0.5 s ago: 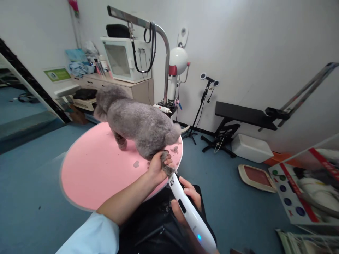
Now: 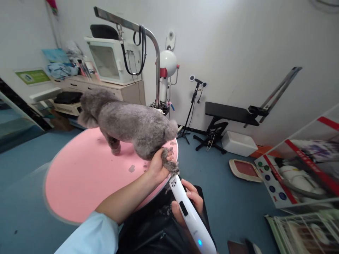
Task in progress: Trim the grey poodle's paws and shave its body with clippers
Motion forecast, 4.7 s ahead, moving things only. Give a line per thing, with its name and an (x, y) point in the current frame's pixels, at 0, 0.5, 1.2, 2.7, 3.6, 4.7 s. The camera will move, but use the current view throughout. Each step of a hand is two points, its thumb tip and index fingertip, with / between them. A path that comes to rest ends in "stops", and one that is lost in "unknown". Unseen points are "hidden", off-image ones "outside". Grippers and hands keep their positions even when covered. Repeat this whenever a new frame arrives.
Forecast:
white and black electric clipper: (190, 214) (183, 213) (187, 206) (202, 189) (197, 189) (190, 198)
left hand: (167, 148)/(166, 153) (167, 147)/(165, 152) (167, 147)/(165, 153) (162, 152)/(160, 151) stops
right hand: (176, 201)/(187, 195) (171, 197)/(183, 192) (171, 200)/(186, 188) (190, 188)/(193, 178) (187, 188)/(189, 179) (182, 201)/(187, 184)

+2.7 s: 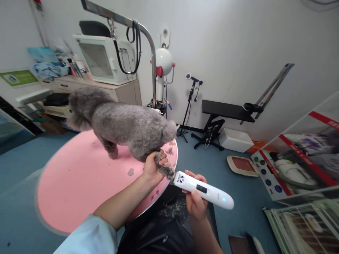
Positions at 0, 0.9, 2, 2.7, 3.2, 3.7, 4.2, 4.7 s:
white and black electric clipper: (204, 190) (199, 190) (193, 200) (195, 178) (197, 176) (192, 198) (196, 179) (187, 158)
left hand: (161, 154)/(160, 152) (160, 155)/(159, 153) (159, 153)/(158, 152) (160, 153)/(158, 153) (160, 152)/(157, 152) (160, 151)/(157, 152) (158, 152)/(156, 152) (162, 145)/(163, 146)
right hand: (192, 189)/(194, 178) (189, 190)/(190, 179) (185, 204)/(189, 185) (186, 179)/(187, 171) (191, 179)/(189, 169) (177, 196)/(184, 182) (187, 183)/(189, 171) (174, 164)/(177, 159)

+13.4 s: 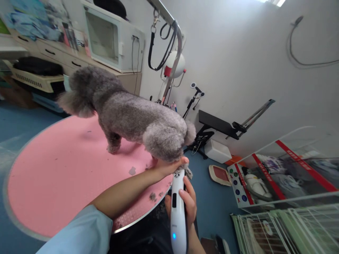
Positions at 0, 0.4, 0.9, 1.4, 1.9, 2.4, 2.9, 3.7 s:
white and black electric clipper: (178, 210) (189, 209) (180, 207) (172, 206) (171, 201) (172, 202) (173, 203) (182, 213)
left hand: (188, 160)/(179, 162) (187, 160)/(180, 159) (188, 158)/(179, 157) (187, 157)/(179, 155) (187, 157)/(179, 156) (187, 156)/(178, 152) unknown

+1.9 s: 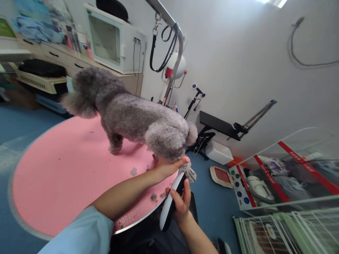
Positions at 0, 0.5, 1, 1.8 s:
white and black electric clipper: (172, 202) (173, 203) (174, 204) (184, 215)

